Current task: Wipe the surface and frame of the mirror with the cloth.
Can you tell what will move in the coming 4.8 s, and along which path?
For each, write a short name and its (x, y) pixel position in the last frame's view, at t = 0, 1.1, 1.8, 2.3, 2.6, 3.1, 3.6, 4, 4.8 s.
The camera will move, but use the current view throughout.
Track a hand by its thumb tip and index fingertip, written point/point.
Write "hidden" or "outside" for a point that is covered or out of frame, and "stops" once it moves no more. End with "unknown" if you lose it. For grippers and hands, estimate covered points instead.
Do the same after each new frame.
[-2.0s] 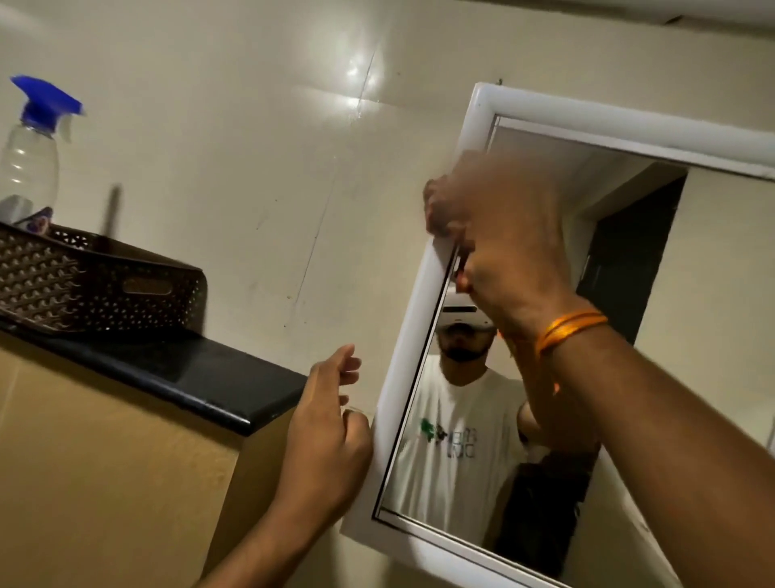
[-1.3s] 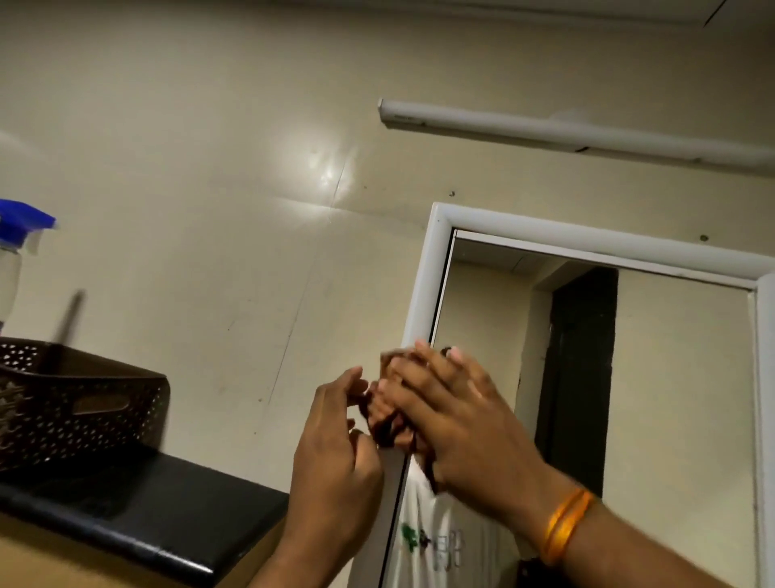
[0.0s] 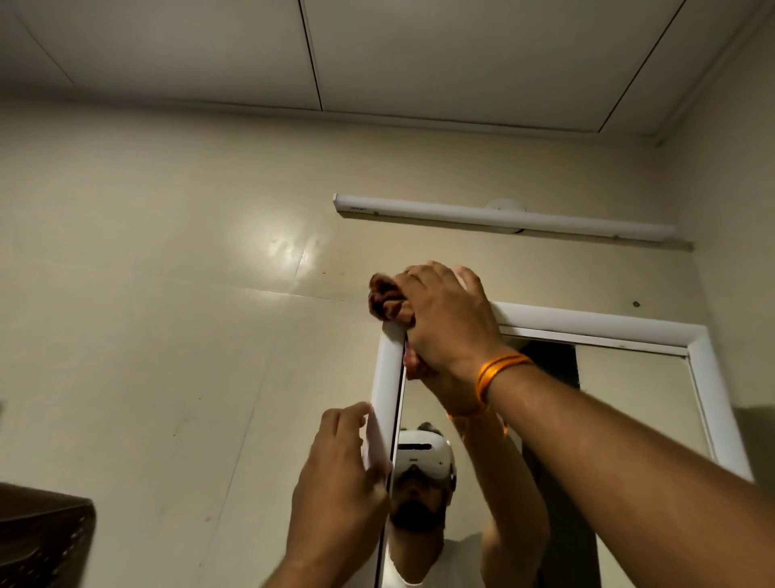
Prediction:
red-orange checked cloth: (390, 301) (454, 315) (683, 340) (514, 356) (391, 383) (638, 378) (447, 417) (414, 508) (587, 482)
left hand: (386, 450)/(373, 396) (545, 488)/(525, 425) (487, 478)/(471, 416) (460, 475)/(437, 419) (411, 509)/(387, 451) (409, 562)/(393, 486) (402, 562)/(381, 482) outside/(365, 552) outside/(369, 556)
right hand: (409, 317)/(395, 279) (472, 317)/(460, 284) (688, 353)/(711, 322) (512, 378)/(536, 330) (422, 407)/(395, 350) (650, 398)/(669, 355) (463, 455)/(459, 379) (440, 541)/(422, 463) (584, 512)/(618, 464)

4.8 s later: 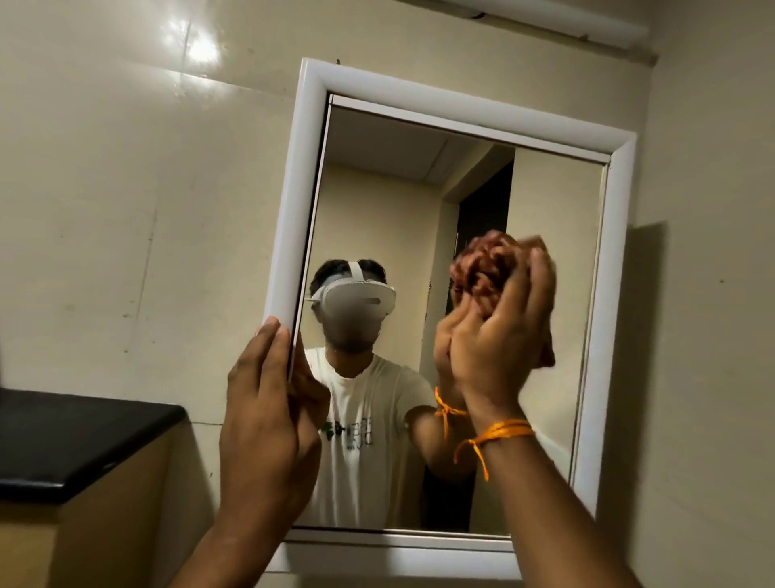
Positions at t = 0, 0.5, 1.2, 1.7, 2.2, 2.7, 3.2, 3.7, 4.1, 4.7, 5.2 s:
red-orange checked cloth: (489, 269) (313, 433) (540, 423) (300, 448) (470, 468) (514, 455) (366, 530) (570, 501) (477, 543) outside outside
left hand: (304, 385)/(282, 323) (286, 488)/(277, 404) (324, 524)/(331, 436) (279, 490)/(253, 438) (317, 518)/(315, 471) (349, 523)/(353, 480) (327, 557)/(334, 509) (325, 564)/(339, 519) (344, 571)/(355, 525) outside outside
right hand: (481, 293)/(519, 253) (318, 487)/(294, 441) (538, 453)/(567, 419) (293, 499)/(282, 444) (485, 511)/(488, 446) (511, 509)/(546, 454) outside/(343, 532) (566, 526)/(600, 511) (482, 516)/(510, 502) outside (569, 568)/(547, 541)

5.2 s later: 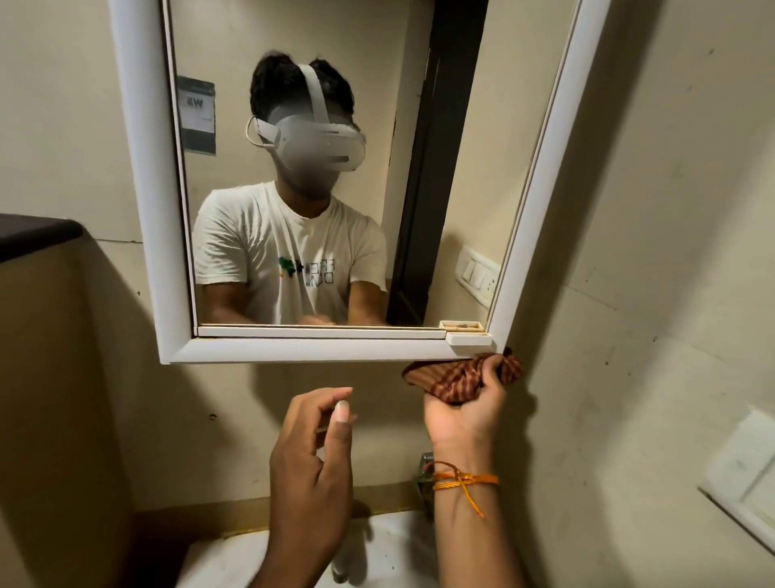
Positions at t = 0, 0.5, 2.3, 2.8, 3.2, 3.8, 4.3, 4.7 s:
red-orange checked cloth: (460, 377) (421, 389) (110, 435) (90, 332) (112, 367) (131, 325) outside (126, 167)
left hand: (336, 408)/(352, 393) (338, 399)/(355, 386) outside/(10, 429) outside/(35, 410) outside/(27, 408) (11, 347)/(49, 323) (76, 198)/(87, 177) (12, 112)/(32, 94)
right hand: (487, 349)/(472, 331) (460, 361)/(438, 343) (67, 421)/(99, 396) (116, 328)/(114, 295) (119, 363)/(150, 338) (138, 329)/(158, 294) outside (66, 135)/(130, 133)

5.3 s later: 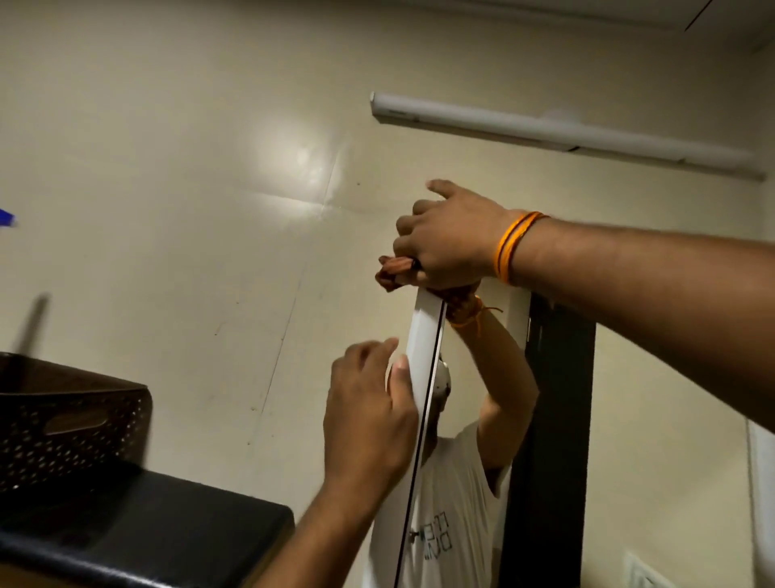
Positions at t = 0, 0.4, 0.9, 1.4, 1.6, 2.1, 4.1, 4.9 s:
red-orange checked cloth: (402, 273) (416, 206) (527, 223) (559, 221) (525, 207) (720, 258) outside (449, 322)
left hand: (402, 356)/(402, 332) (424, 272)/(414, 249) (498, 252)/(488, 218) (575, 286)/(575, 257) (576, 293)/(572, 271) (730, 323)/(712, 301) (754, 513)/(749, 500) (457, 411)/(471, 404)
right hand: (402, 272)/(405, 256) (406, 205)/(430, 200) (507, 200)/(517, 222) (542, 202)/(539, 220) (519, 203)/(524, 222) (698, 232)/(684, 247) outside (443, 345)/(451, 289)

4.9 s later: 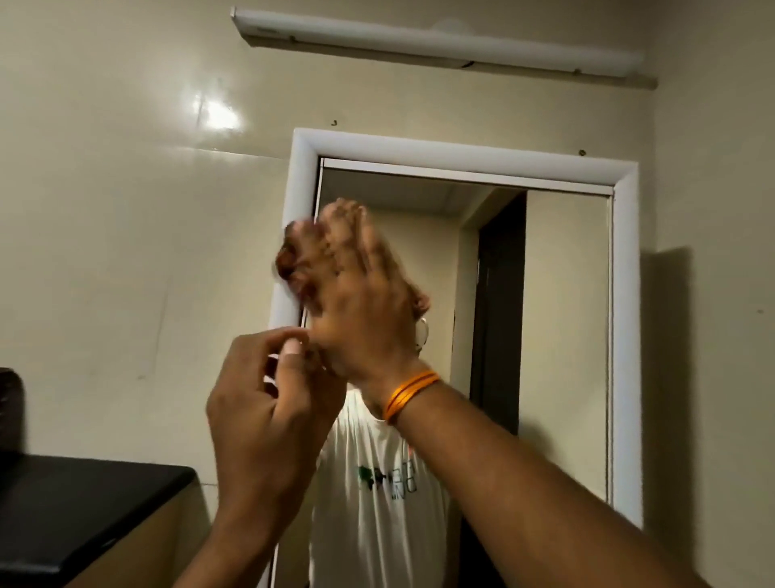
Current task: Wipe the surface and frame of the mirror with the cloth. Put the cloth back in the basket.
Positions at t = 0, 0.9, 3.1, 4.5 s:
red-orange checked cloth: (309, 257) (472, 337) outside hidden
left hand: (291, 346)/(312, 337) (300, 427)/(320, 419) outside outside
right hand: (304, 282)/(306, 221) (458, 359)/(498, 321) outside/(133, 580) outside

